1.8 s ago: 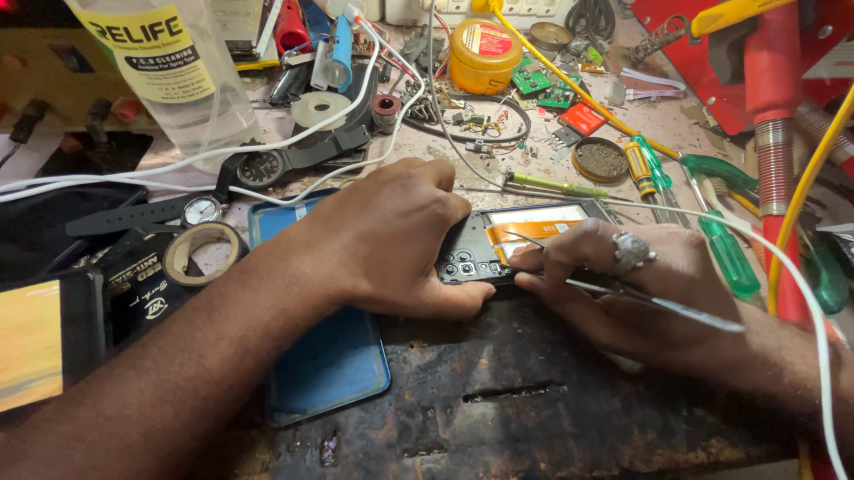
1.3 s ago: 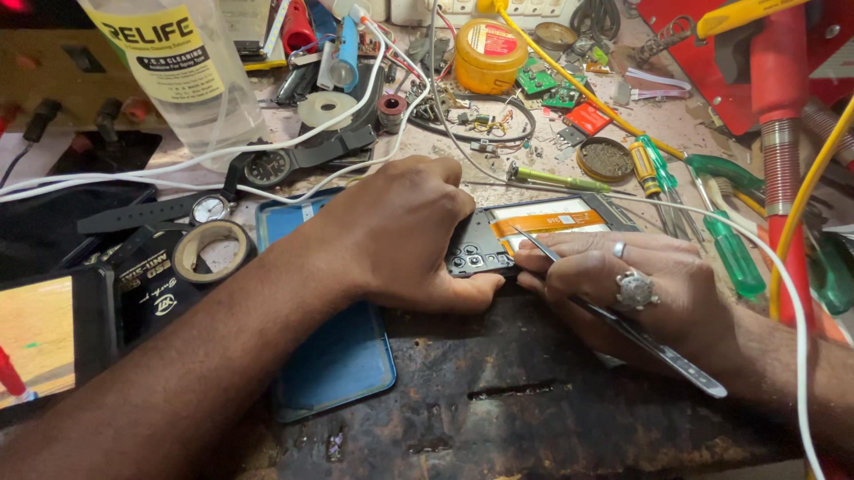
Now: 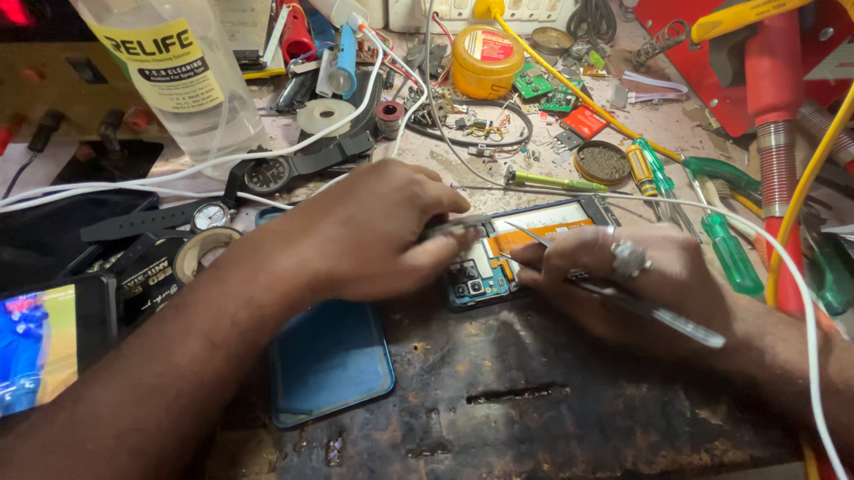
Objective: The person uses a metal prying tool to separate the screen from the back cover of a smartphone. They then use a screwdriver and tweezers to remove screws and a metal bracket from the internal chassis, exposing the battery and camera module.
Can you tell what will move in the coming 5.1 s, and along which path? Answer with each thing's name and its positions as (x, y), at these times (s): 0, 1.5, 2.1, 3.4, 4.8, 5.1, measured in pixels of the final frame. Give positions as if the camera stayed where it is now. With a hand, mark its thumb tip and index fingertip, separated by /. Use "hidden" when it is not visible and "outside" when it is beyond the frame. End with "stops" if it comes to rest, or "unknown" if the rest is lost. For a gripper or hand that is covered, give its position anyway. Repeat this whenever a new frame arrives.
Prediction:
metal tweezers: (621, 293) (722, 73) (606, 83) (534, 144) stops
green precision screwdriver: (556, 183) (556, 183) (556, 183) (609, 126) (585, 138) (586, 138)
opened smartphone with exposed battery: (528, 248) (545, 247) (522, 269) (500, 246) stops
black motherboard cover bracket with copper patch: (451, 228) hidden (417, 169) stops
left hand: (465, 249)/(464, 223) (520, 250)/(480, 192) (478, 333)/(477, 248) (477, 308)/(469, 227) (484, 316)/(475, 226) (483, 320)/(474, 233)
right hand: (532, 283)/(557, 271) (630, 154)/(717, 33) (608, 172)/(603, 144) (602, 133)/(671, 56) (561, 174)/(621, 87) (550, 181)/(622, 86)

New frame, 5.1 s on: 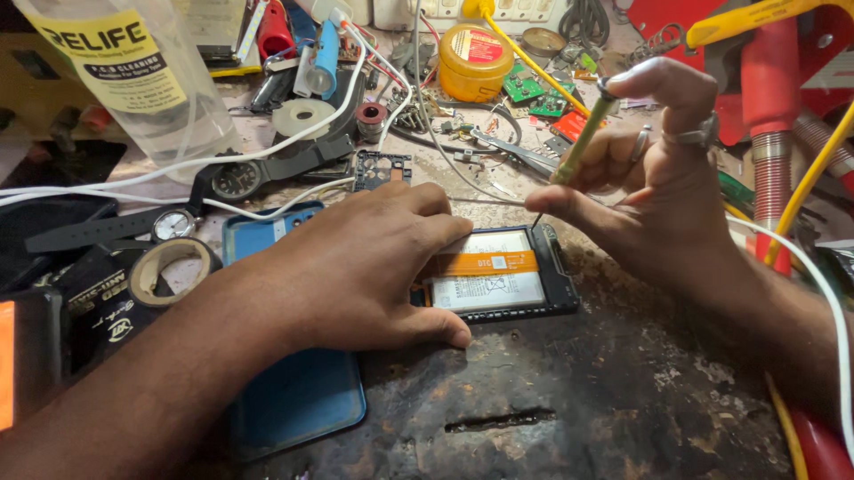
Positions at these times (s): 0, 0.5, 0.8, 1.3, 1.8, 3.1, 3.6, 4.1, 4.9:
green precision screwdriver: (574, 153) (587, 168) (602, 171) (595, 168) (590, 162) (611, 145) (607, 154) (606, 159) (606, 167)
opened smartphone with exposed battery: (483, 273) (490, 275) (496, 296) (494, 295) (498, 295) (498, 292) (498, 292) (539, 293) (492, 293)
left hand: (460, 349)/(454, 252) (496, 301)/(481, 230) (528, 230)/(539, 217) (541, 243)/(539, 232) (542, 239)/(535, 230) (548, 204)/(524, 201) (492, 211)/(482, 211) (554, 263)/(542, 239) (554, 263)/(552, 227)
right hand: (536, 197)/(613, 97) (564, 197)/(630, 123) (569, 194)/(643, 119) (587, 183)/(641, 112) (581, 186)/(629, 108) (580, 179)/(643, 79) (577, 188)/(639, 91) (565, 194)/(642, 94) (596, 192)/(639, 118)

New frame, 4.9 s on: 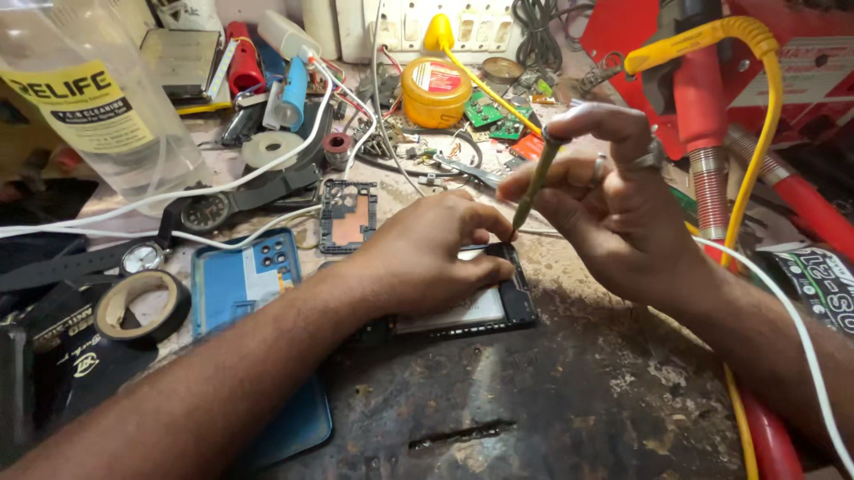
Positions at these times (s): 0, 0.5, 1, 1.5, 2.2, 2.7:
green precision screwdriver: (534, 184) (536, 187) (541, 192) (540, 190) (542, 193) (548, 213)
left hand: (506, 275)/(505, 241) (510, 253)/(502, 243) (508, 258)/(498, 255) (508, 262)/(498, 256) (461, 223)/(455, 220) (502, 273)/(500, 265)
right hand: (535, 207)/(563, 138) (525, 202)/(562, 123) (527, 218)/(564, 136) (527, 211)/(564, 122) (531, 227)/(574, 127) (532, 252)/(580, 151)

